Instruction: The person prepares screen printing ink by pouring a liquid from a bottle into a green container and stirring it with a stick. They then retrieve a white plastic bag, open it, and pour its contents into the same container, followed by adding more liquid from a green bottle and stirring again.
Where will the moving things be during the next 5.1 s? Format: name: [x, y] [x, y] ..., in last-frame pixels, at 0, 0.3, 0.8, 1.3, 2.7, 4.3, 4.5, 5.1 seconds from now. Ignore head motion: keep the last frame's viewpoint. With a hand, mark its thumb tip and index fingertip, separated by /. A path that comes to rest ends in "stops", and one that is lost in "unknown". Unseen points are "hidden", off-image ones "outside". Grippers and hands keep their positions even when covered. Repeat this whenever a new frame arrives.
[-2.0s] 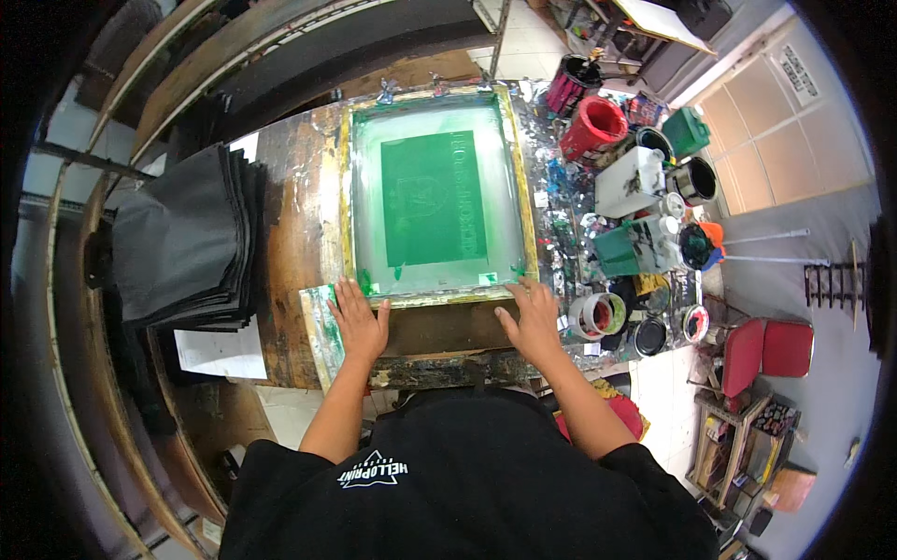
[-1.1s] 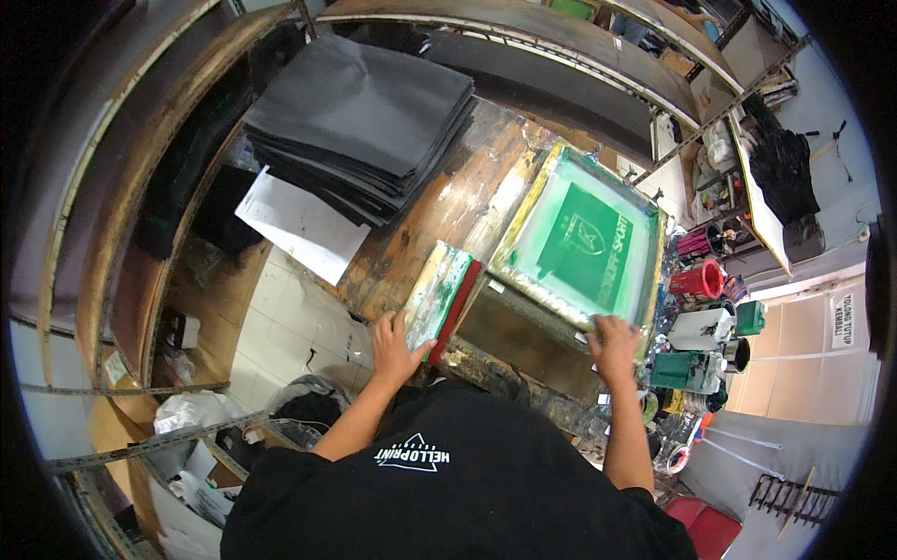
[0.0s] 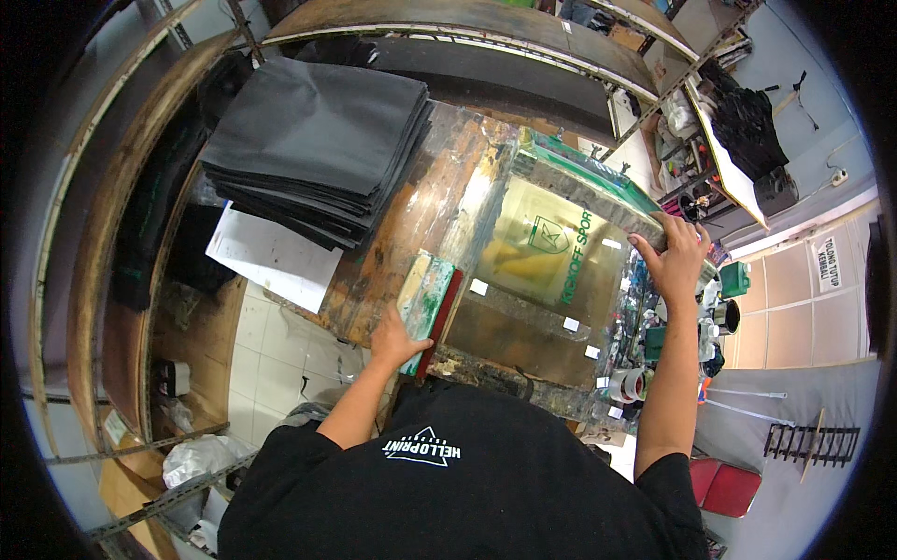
green printing screen frame: [591, 182] [590, 203] [554, 241] stops
squeegee with red blade: [429, 308] [420, 307] [416, 312] [564, 298] [539, 306] stops
left hand: [430, 344]/[393, 304] [414, 346]/[375, 300] [405, 357]/[369, 304] [531, 299]/[542, 280] [416, 378]/[411, 364] [359, 422]/[353, 426] [355, 416]/[348, 419] [385, 309]/[362, 292]
right hand: [634, 239]/[658, 217] [617, 266]/[644, 245] [545, 330]/[561, 315] [547, 383]/[562, 365] [625, 400]/[634, 392] unknown

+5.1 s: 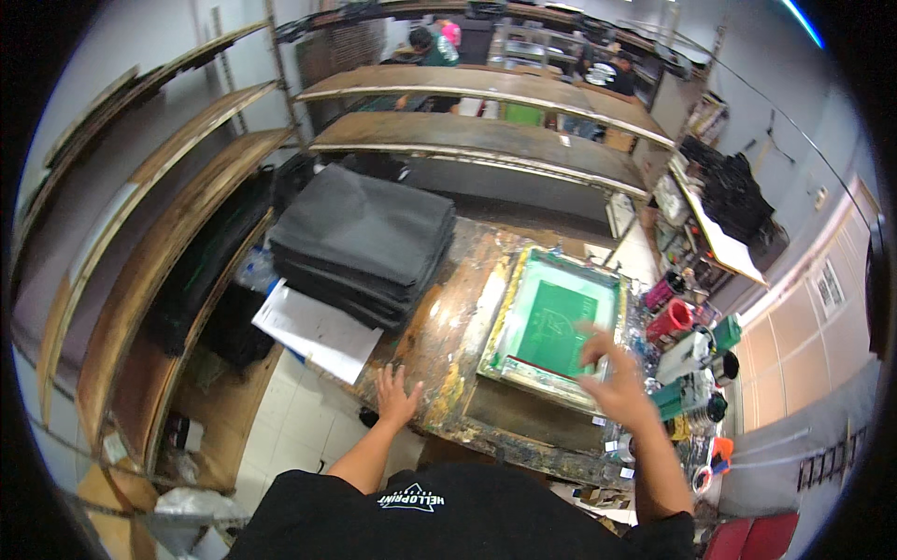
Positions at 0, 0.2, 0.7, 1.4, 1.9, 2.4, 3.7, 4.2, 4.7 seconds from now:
small grey-white plastic bottle: [697, 388] [697, 388] [697, 388] [697, 388] [708, 392] [698, 391] [700, 395] [706, 383] [737, 383]
left hand: [420, 384]/[401, 370] [441, 376]/[404, 362] [428, 377]/[391, 362] [427, 375]/[396, 360] [416, 369]/[391, 361] [591, 399]/[586, 375] [662, 425]/[667, 391] stops
right hand: [587, 387]/[590, 355] [563, 448]/[573, 437] [547, 471]/[564, 468] [553, 469]/[569, 468] [696, 404]/[722, 403] [686, 401]/[708, 387] [688, 406]/[706, 398] [695, 392]/[709, 390] [736, 385]/[737, 393]

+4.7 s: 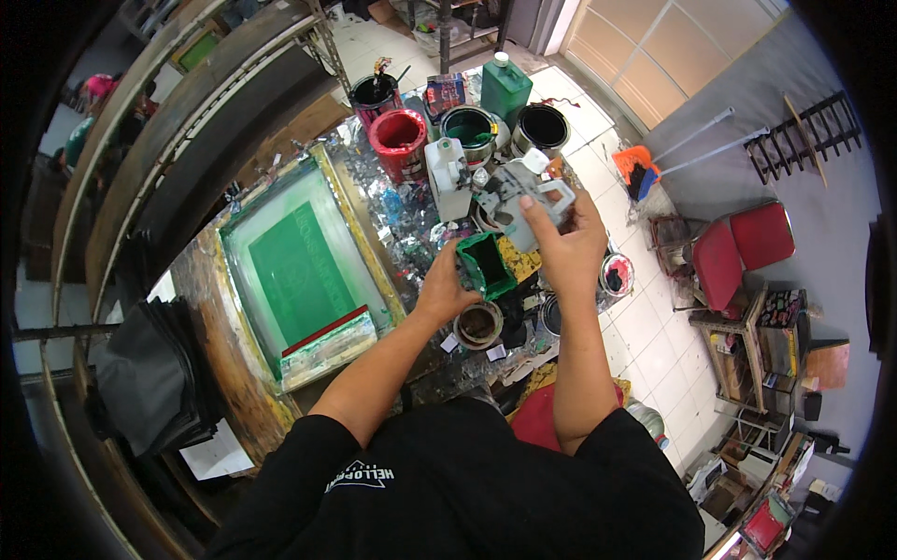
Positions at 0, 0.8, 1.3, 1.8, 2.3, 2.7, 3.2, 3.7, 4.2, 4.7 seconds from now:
small grey-white plastic bottle: [524, 200] [599, 266] [621, 275] [606, 273] [568, 261] [576, 264] stops
open-top green ink container: [485, 266] [479, 271] [474, 263] [468, 249] stops
left hand: [483, 291]/[457, 238] [480, 293]/[454, 244] [475, 287]/[448, 241] [479, 285]/[439, 235] [425, 340]/[414, 327] [448, 389]/[433, 380] [431, 422]/[415, 412] [389, 423]/[379, 415] stops
right hand: [525, 203]/[546, 199] [612, 275]/[614, 263] [648, 286]/[632, 275] [627, 281]/[612, 274] [576, 256]/[591, 272] [588, 273]/[591, 282] [611, 395]/[610, 397] [510, 453]/[525, 451] [502, 432]/[512, 426] [505, 420]/[512, 414]

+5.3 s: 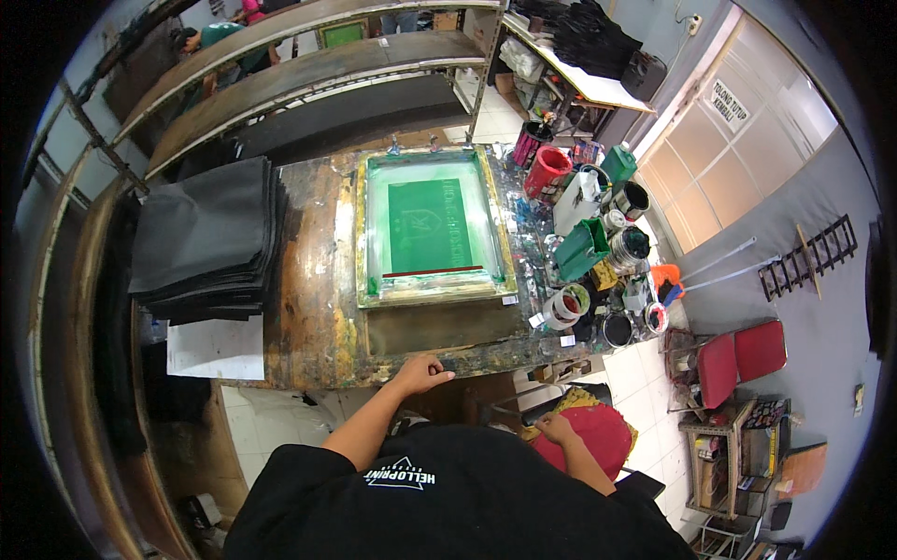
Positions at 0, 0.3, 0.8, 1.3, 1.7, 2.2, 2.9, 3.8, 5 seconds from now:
green stirring stick: hidden hidden hidden hidden [601, 189] [599, 180] [615, 189] [639, 247] [594, 232]
left hand: [452, 376]/[438, 373] [452, 376]/[439, 372] [449, 379]/[437, 372] [447, 378]/[432, 377] [438, 373]/[417, 382] [480, 313]/[456, 325] [578, 285]/[557, 234] [579, 275]/[564, 241] [580, 276]/[568, 245]
right hand: [532, 423]/[540, 423] [532, 414]/[539, 413] [531, 417]/[537, 416] [635, 274]/[636, 273] [605, 193]/[607, 185] [610, 178]/[608, 179] [630, 198]/[630, 200] [667, 259]/[664, 262] [600, 242]/[603, 242]

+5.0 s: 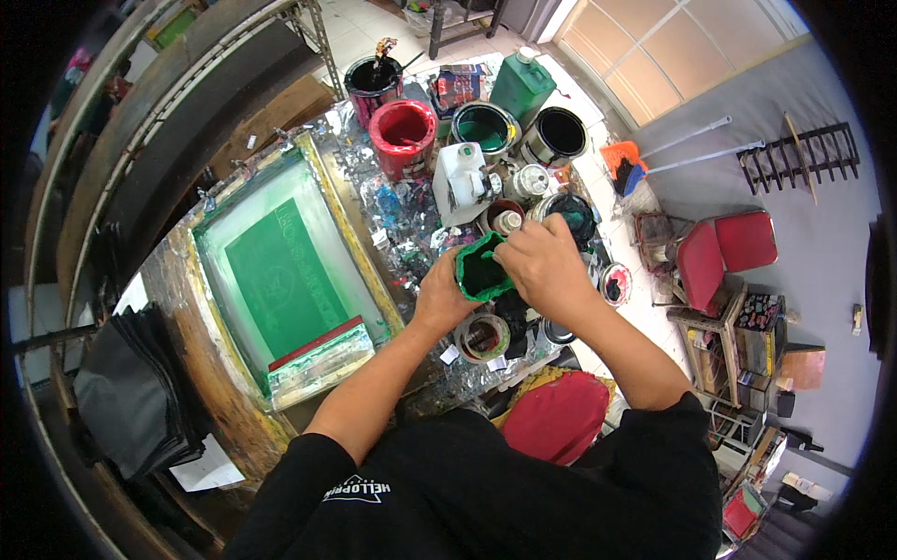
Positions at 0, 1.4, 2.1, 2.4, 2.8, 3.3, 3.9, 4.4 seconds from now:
green stirring stick: [491, 255] [495, 272] [496, 267] [496, 276] [488, 257] hidden hidden hidden
left hand: [491, 292]/[465, 249] [500, 293]/[463, 238] [494, 294]/[455, 242] [493, 293]/[454, 243] [495, 295]/[454, 242] [491, 309]/[441, 248] [419, 424]/[414, 403] [425, 411]/[412, 402]
right hand: [504, 270]/[508, 271] [514, 264]/[517, 266] [513, 267]/[511, 267] [512, 274]/[509, 273] [504, 261]/[509, 261] [483, 251]/[493, 249] [636, 388]/[636, 377] [591, 491]/[610, 493]

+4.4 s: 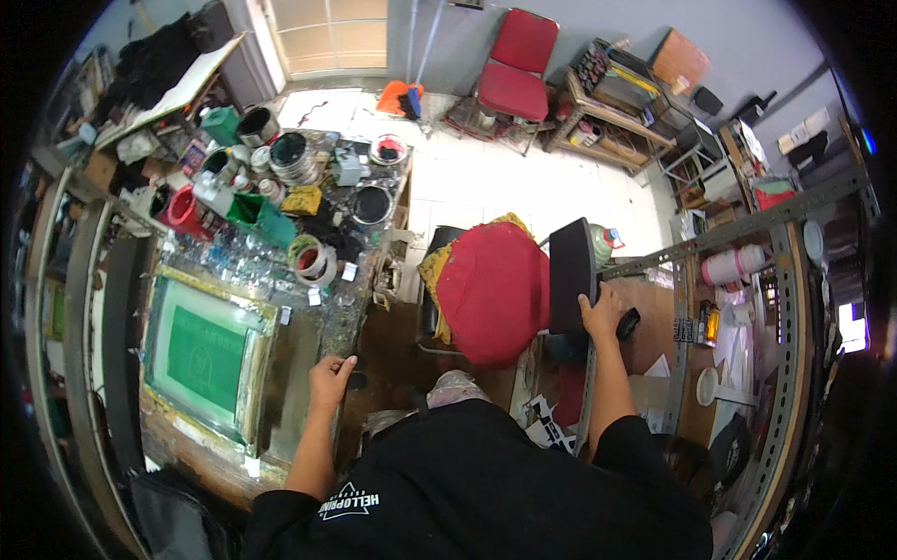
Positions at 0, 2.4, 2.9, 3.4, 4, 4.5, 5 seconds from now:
black chair with round red cushion: [493, 293] [490, 226] [494, 215] [544, 188] [542, 188] [559, 199] [526, 144]
right hand: [582, 298]/[603, 283] [567, 217]/[583, 215] [569, 204]/[583, 206] [612, 194]/[626, 202] [611, 202]/[621, 210] [621, 208]/[635, 218] [533, 87]/[547, 82]

